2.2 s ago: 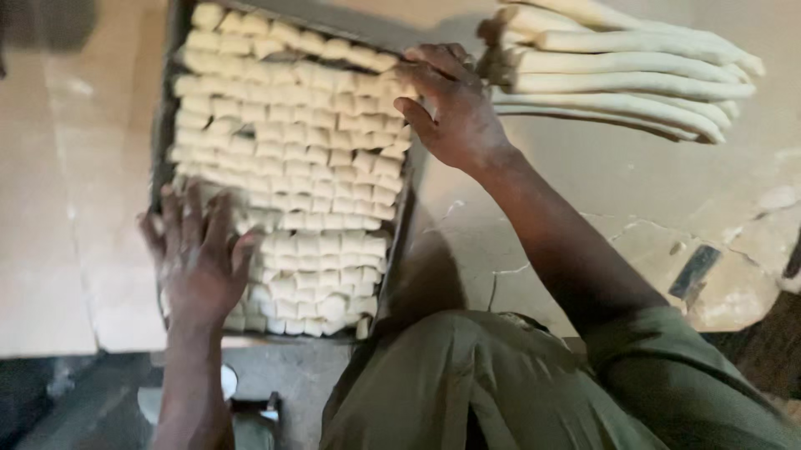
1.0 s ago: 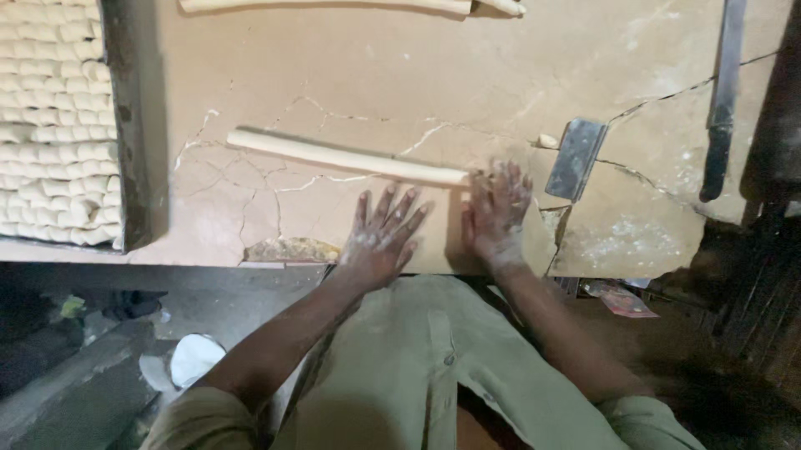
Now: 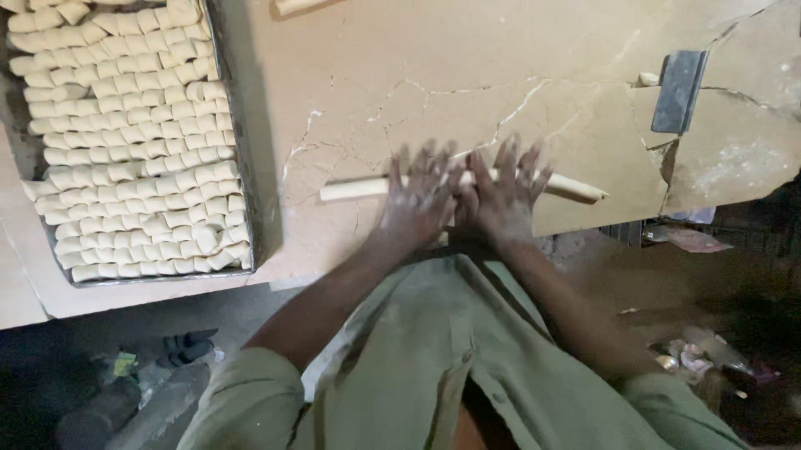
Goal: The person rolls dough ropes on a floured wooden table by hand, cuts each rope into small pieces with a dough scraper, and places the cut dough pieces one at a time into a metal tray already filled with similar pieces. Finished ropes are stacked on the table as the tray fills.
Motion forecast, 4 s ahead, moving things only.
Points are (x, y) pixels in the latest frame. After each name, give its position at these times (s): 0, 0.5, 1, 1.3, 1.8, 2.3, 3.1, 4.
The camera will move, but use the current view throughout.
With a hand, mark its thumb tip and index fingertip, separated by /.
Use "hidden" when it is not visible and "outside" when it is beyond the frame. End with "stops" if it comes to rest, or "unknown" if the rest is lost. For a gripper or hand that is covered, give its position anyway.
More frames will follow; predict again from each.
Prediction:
dough scraper: (678, 91) (678, 91) (678, 91) (678, 91) (678, 91) (678, 91) (364, 229) (405, 183)
dough rope: (464, 180) (464, 184) (470, 114) (483, 193) (480, 113) (474, 196) (457, 188) (454, 195)
left hand: (458, 202)/(466, 155) (414, 217)/(411, 168) (352, 99)/(342, 45) (370, 238)/(366, 199) (326, 96)/(294, 43) (390, 238)/(358, 204) (318, 212)/(309, 192) (364, 209)/(359, 181)
right hand: (458, 187)/(473, 146) (492, 194)/(491, 156) (515, 57)/(548, 12) (535, 209)/(545, 182) (563, 68)/(593, 27) (588, 197)/(610, 159) (384, 241)/(379, 216) (404, 205)/(409, 165)

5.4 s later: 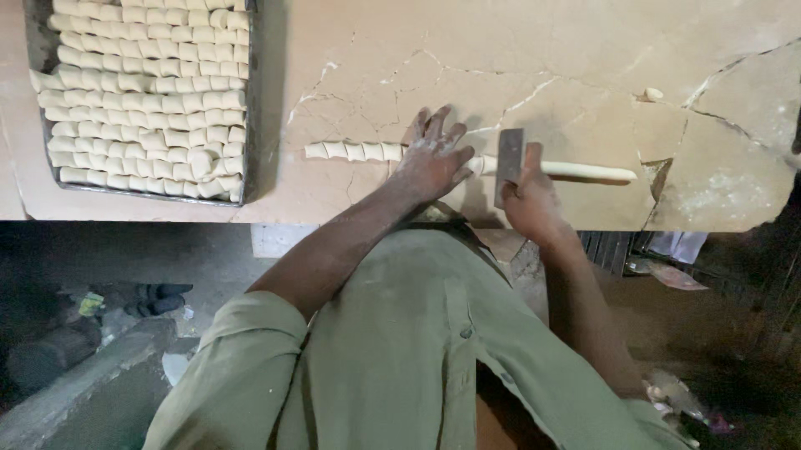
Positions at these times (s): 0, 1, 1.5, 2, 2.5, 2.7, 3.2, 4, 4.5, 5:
dough scraper: (509, 165) (587, 174) (622, 175) (634, 178) stops
dough rope: (476, 162) (459, 161) (471, 160) (473, 162) (413, 157) (413, 157) (413, 157) (441, 160) (384, 122) (151, 66)
small dough lump: (652, 95) (652, 95) (652, 95) (652, 95) (669, 116) (657, 87) (645, 42) (531, 74) stops
left hand: (473, 175)/(474, 148) (535, 181)/(533, 159) (566, 180)/(568, 158) (602, 189)/(608, 169) (632, 106)/(647, 98) (642, 93)/(644, 86) (631, 58)/(627, 53) (340, 146)/(319, 105) (371, 131)/(376, 97) (161, 98)/(137, 49)
right hand: (504, 183)/(519, 152) (569, 196)/(588, 167) (600, 196)/(622, 168) (632, 190)/(643, 196) (665, 142)/(667, 118) (662, 99)/(665, 86) (643, 49)/(645, 35) (528, 95)/(561, 55) (419, 141)/(424, 121) (231, 108)/(223, 65)

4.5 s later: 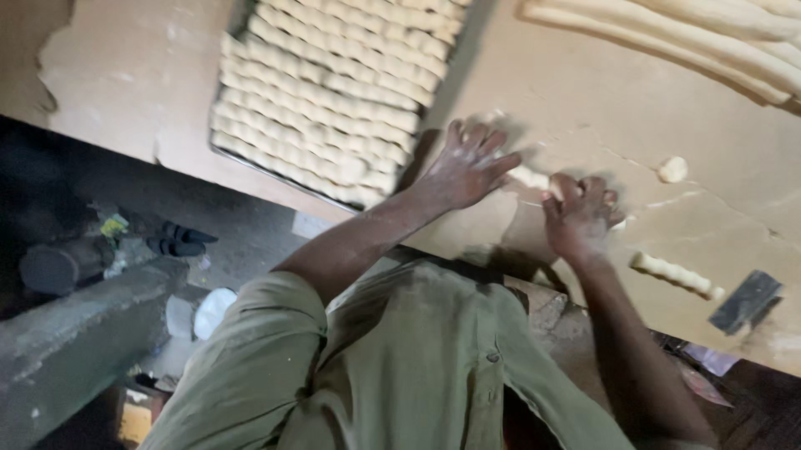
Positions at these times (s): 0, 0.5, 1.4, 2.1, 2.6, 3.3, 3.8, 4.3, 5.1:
dough rope: (531, 179) (340, 64) hidden hidden hidden hidden hidden hidden hidden
dough rope: (651, 41) (651, 41) (651, 41) (651, 41) (651, 41) (651, 41) (651, 41) (651, 41) (714, 64)
small dough lump: (672, 169) (672, 169) (672, 169) (672, 169) (672, 169) (672, 169) (673, 150) (421, 137) outside
short strip of cut dough: (676, 275) (676, 275) (690, 277) (431, 124) (417, 94) hidden hidden hidden hidden
left hand: (505, 178)/(525, 150) (320, 87)/(317, 35) (599, 230)/(630, 225) (399, 131)/(412, 107) (417, 135)/(420, 93) (422, 134)/(426, 117) (682, 182)/(704, 160) (434, 146)/(429, 131) outside
right hand: (543, 199)/(552, 181) (389, 120)/(396, 77) (691, 286)/(712, 270) (465, 154)/(457, 127) (431, 127)/(445, 116) (481, 193)/(486, 168) (677, 281)/(739, 260) (658, 252)/(705, 229) (654, 91)/(709, 40)

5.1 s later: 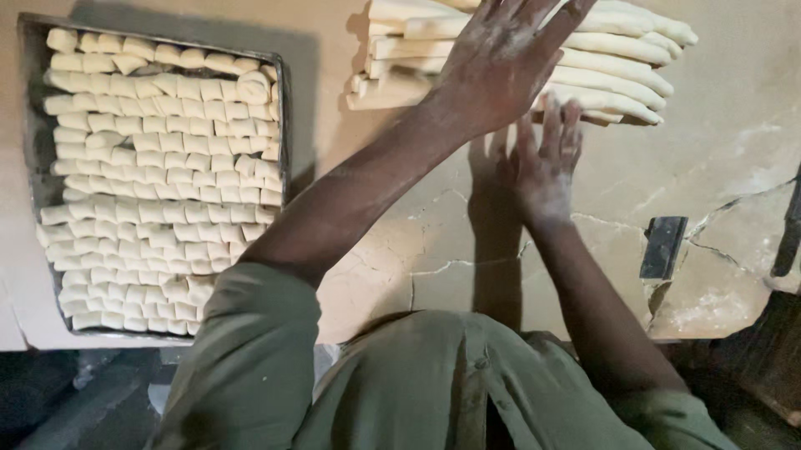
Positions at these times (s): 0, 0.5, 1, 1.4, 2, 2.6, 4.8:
dough rope: (532, 110) (465, 256) (473, 210) (468, 288) (477, 272) (457, 214) (456, 263)
left hand: (552, 49)/outside (464, 319)/(467, 282) (469, 171)/(474, 122) (436, 331)/(437, 291) (418, 302)/(436, 268) (418, 190)/(403, 143) unknown
right hand: (492, 138)/(521, 89) (491, 303)/(493, 272) (496, 170)/(520, 121) (445, 313)/(460, 280) (505, 288)/(534, 254) (529, 201)/(563, 164) (555, 282)/(570, 268)

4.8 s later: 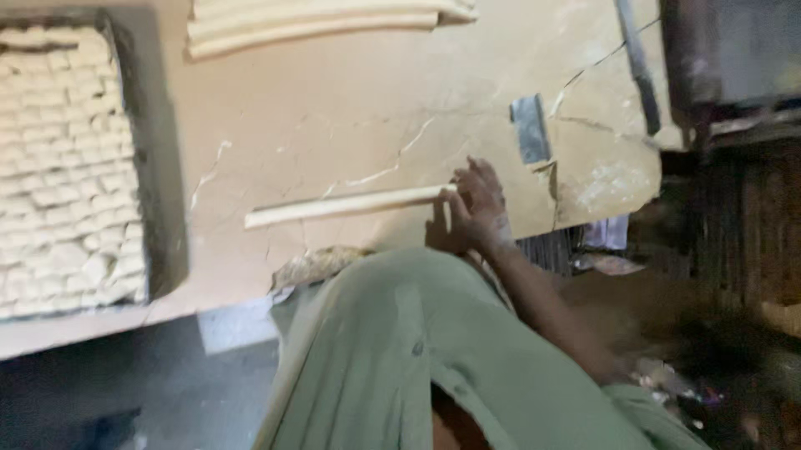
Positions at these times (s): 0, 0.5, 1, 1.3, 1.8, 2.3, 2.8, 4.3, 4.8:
dough scraper: (531, 129) (531, 129) (521, 118) (436, 180) (270, 217) (300, 204) (336, 200) (444, 191) (481, 168)
dough rope: (353, 204) (354, 204) (354, 204) (337, 208) (372, 205) (372, 201) (386, 202) (342, 206) (351, 206)
right hand: (448, 195)/(456, 176) (495, 167)/(506, 149) (506, 134)/(533, 126) (435, 202)/(443, 179) (295, 236)/(297, 200) (314, 225)/(318, 194) (341, 219)/(346, 187) (438, 201)/(447, 186) (476, 191)/(487, 173)

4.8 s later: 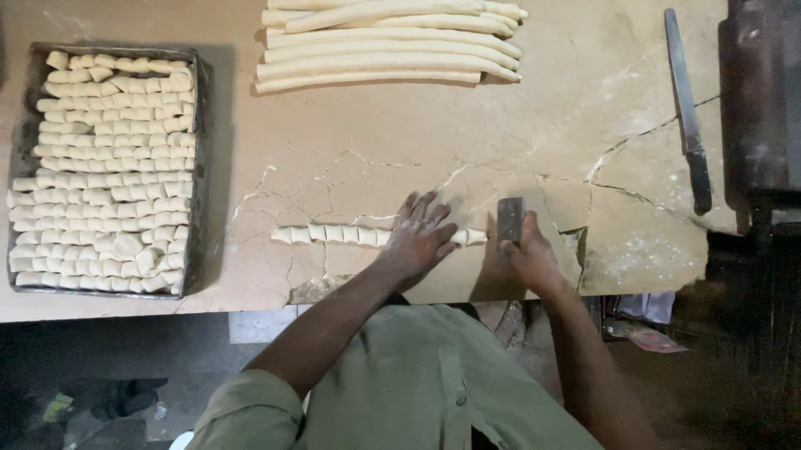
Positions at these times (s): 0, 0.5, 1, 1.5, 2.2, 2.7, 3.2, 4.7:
dough scraper: (509, 221) (531, 208) stops
dough rope: (380, 236) (376, 240) (337, 182) (211, 184) hidden hidden hidden hidden
dough rope: (389, 63) (389, 63) (389, 63) (389, 63) (389, 63) (389, 63) (389, 63) (397, 168)
dough end piece: hidden (468, 238) (468, 238) (468, 238) (459, 239) (519, 207) (540, 189) (540, 189)
left hand: (456, 249)/(454, 229) (344, 248)/(332, 212) (258, 195)/(254, 168) (129, 195)/(116, 163) (381, 233)/(388, 205) (399, 231)/(402, 215) (95, 172)/(96, 157) (358, 138)/(343, 99)
right hand: (503, 242)/(518, 225) (395, 262)/(395, 225) (304, 204)/(308, 184) (181, 213)/(168, 170) (455, 259)/(466, 239) (521, 227)/(525, 209) (416, 188)/(438, 160) (406, 137)/(418, 102)

